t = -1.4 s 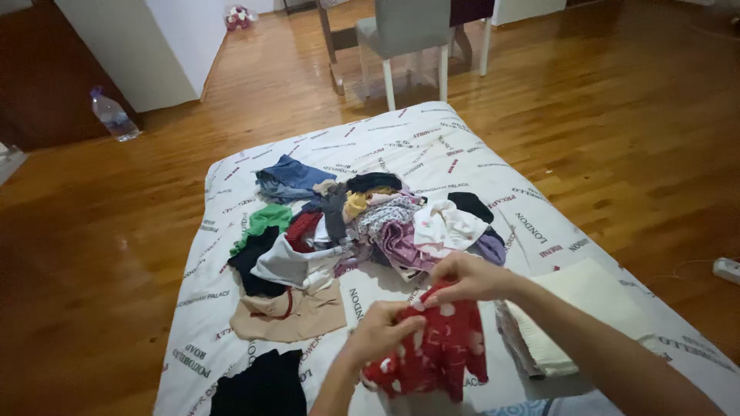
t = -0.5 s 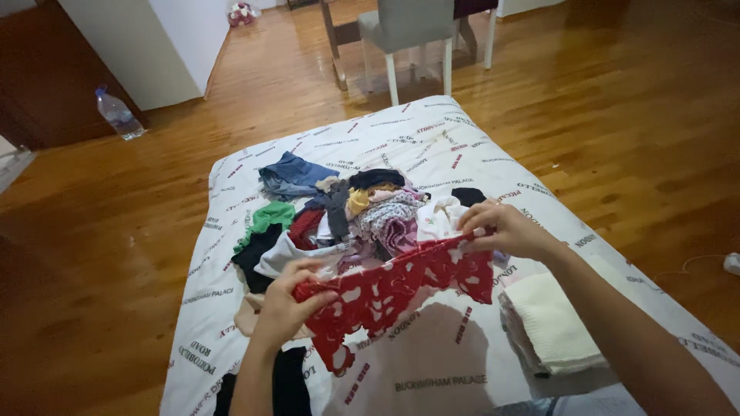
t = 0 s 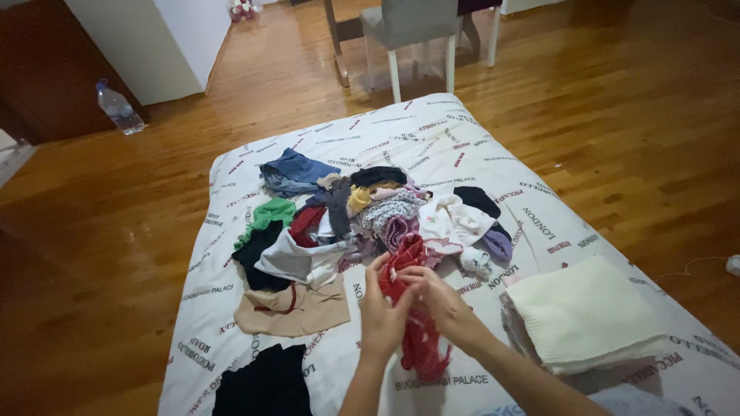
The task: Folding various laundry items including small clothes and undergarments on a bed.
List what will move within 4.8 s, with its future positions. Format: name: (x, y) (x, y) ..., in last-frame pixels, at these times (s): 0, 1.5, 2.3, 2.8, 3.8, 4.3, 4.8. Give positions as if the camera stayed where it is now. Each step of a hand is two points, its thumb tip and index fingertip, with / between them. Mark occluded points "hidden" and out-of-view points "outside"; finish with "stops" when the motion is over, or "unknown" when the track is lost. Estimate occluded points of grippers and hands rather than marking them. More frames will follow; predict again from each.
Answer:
red heart-print shorts: (419, 318) (411, 353) (404, 368) (402, 350) (326, 362) outside outside
beige top: (293, 311) (293, 311) (293, 311) (293, 311) (293, 311) (293, 311) (134, 325)
left hand: (418, 283)/(389, 255) (389, 408)/(407, 405) (397, 411)/(403, 408) (388, 371)/(396, 370) (304, 349)/(286, 335) (293, 404)/(256, 385) (288, 397)/(253, 377)
right hand: (420, 283)/(402, 280) (441, 336)/(443, 327) (401, 387)/(389, 357) (451, 368)/(437, 356) (350, 349)/(351, 344) (328, 367)/(333, 354) (337, 295)/(333, 292)

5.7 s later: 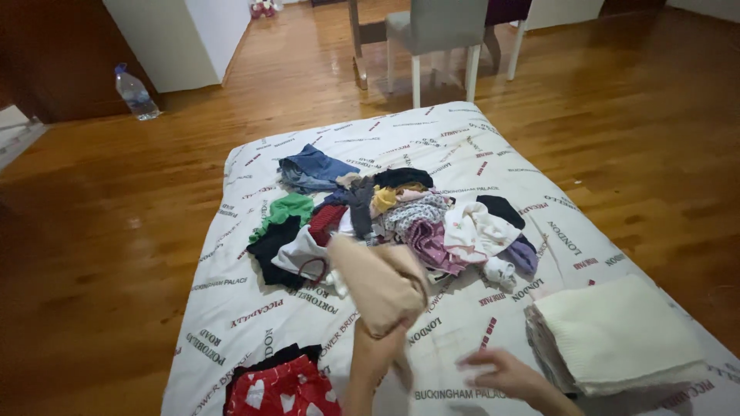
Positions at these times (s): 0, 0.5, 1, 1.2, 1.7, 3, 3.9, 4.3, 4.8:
beige top: (382, 287) (416, 323) (408, 334) (414, 311) (421, 298) (419, 328) (430, 363) (425, 361) (424, 354)
left hand: (397, 321)/(388, 303) (420, 337)/(410, 313) (365, 311)/(371, 292) (332, 288)/(340, 281) (349, 281)/(353, 283) (381, 278)/(392, 281) (404, 369)/(413, 366) (396, 359)/(408, 361) (403, 356)/(390, 330)
right hand: (469, 384)/(461, 368) (435, 320)/(415, 318) (451, 313)/(436, 311) (481, 270)/(470, 269) (478, 249)/(467, 248) (444, 298)/(433, 286) (453, 406)/(436, 365) (449, 387)/(441, 381) (432, 339)/(430, 336)

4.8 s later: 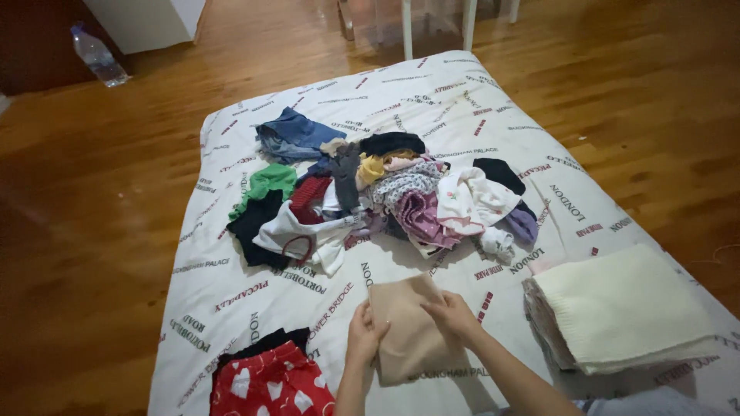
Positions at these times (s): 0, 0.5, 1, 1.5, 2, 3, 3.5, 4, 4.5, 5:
beige top: (410, 327) (413, 327) (511, 334) (625, 299) (651, 308) (615, 313) stops
pink polka-dot shorts: (421, 217) (421, 217) (421, 217) (421, 217) (421, 217) (412, 213) (411, 208) (396, 317) (407, 319) (420, 312)
left hand: (392, 327)/(378, 301) (399, 331)/(377, 317) (472, 330)/(466, 283) (550, 283)/(547, 243) (592, 323)/(570, 282) (412, 342)/(405, 326) (409, 321)/(396, 299) (396, 360)/(384, 322) (379, 307)/(374, 278) (358, 332)/(366, 333)
right hand: (421, 309)/(419, 305) (425, 321)/(421, 319) (515, 298)/(490, 290) (623, 300)/(623, 288) (628, 302)/(658, 274) (407, 224)/(408, 215) (413, 176)/(416, 163) (399, 267)/(394, 258) (413, 293)/(399, 269) (473, 252)/(465, 239)

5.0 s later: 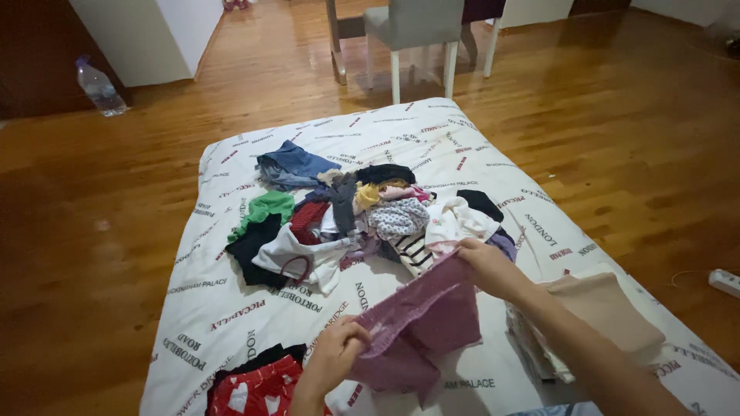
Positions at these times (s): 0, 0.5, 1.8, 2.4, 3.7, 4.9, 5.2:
pink polka-dot shorts: (416, 324) (414, 317) (396, 302) (402, 284) (402, 354) (368, 324) (280, 387)
left hand: (357, 344)/(365, 344) (342, 321)/(332, 323) (380, 285)/(377, 259) (347, 297)/(365, 289) (385, 392)/(398, 387) (332, 313)/(318, 302) (240, 373)/(231, 358)
right hand: (464, 268)/(456, 256) (467, 262)/(467, 257) (419, 290)/(439, 241) (431, 307)/(417, 290) (438, 372)/(416, 362) (385, 310)/(383, 312) (306, 360)/(305, 349)

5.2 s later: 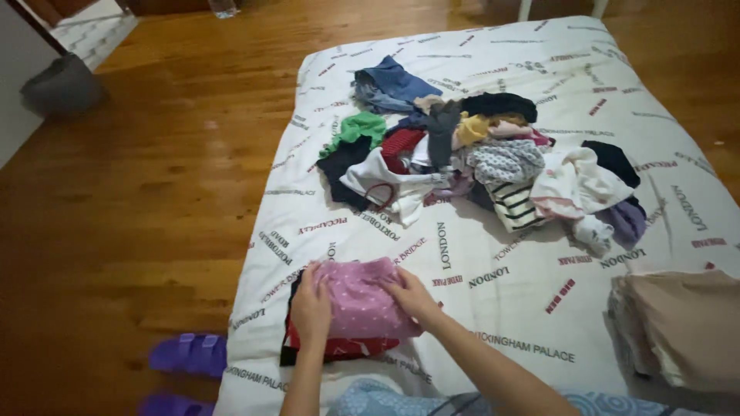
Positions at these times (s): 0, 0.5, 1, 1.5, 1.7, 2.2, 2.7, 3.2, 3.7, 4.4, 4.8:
pink polka-dot shorts: (361, 300) (333, 309) (349, 310) (348, 298) stops
light grey camisole with navy straps: (384, 180) (384, 180) (384, 180) (384, 180) (384, 180) (391, 194) (497, 256) (502, 247) (505, 252) (513, 250) (558, 204)
left hand: (325, 278)/(318, 263) (346, 305)/(332, 282) (357, 302)/(340, 271) (415, 270)/(412, 256) (421, 266)/(418, 255) (424, 260)/(419, 253) (455, 268)/(462, 254) (512, 263)/(502, 240) (508, 264)/(507, 238) (416, 197)/(417, 195) (556, 221)/(539, 192)
right hand: (384, 283)/(383, 272) (353, 328)/(352, 293) (376, 328)/(374, 292) (429, 226)/(433, 214) (412, 199)/(412, 186) (399, 167)/(403, 169) (508, 199)/(511, 202) (510, 283)/(511, 254) (519, 272)/(507, 275) (640, 174)/(619, 184) (549, 237)/(523, 224)

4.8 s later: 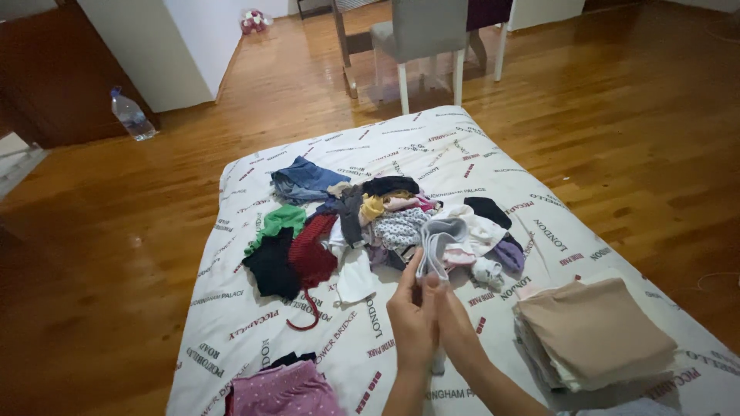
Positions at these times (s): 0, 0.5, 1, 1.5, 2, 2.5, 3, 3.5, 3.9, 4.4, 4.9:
light grey camisole with navy straps: (436, 260) (422, 310) (403, 264) (432, 369) (406, 334) (412, 345) (472, 363) (579, 338) (605, 333) (611, 333) (633, 323)
left hand: (436, 275)/(421, 253) (412, 283)/(422, 267) (360, 252)/(369, 234) (418, 396)/(432, 386) (391, 346)/(367, 339) (415, 365)/(389, 358) (427, 342)/(445, 339) (524, 331)/(525, 319) (555, 336)/(542, 315) (569, 357)/(527, 314) (435, 365)/(426, 349)
right hand: (441, 289)/(423, 281) (455, 278)/(450, 253) (440, 254)/(431, 251) (463, 381)/(459, 385) (437, 346)/(445, 346) (429, 346)/(432, 340) (467, 337)/(454, 333) (606, 310)/(591, 302) (632, 307)/(617, 285) (565, 332)/(566, 292) (514, 298)/(515, 284)

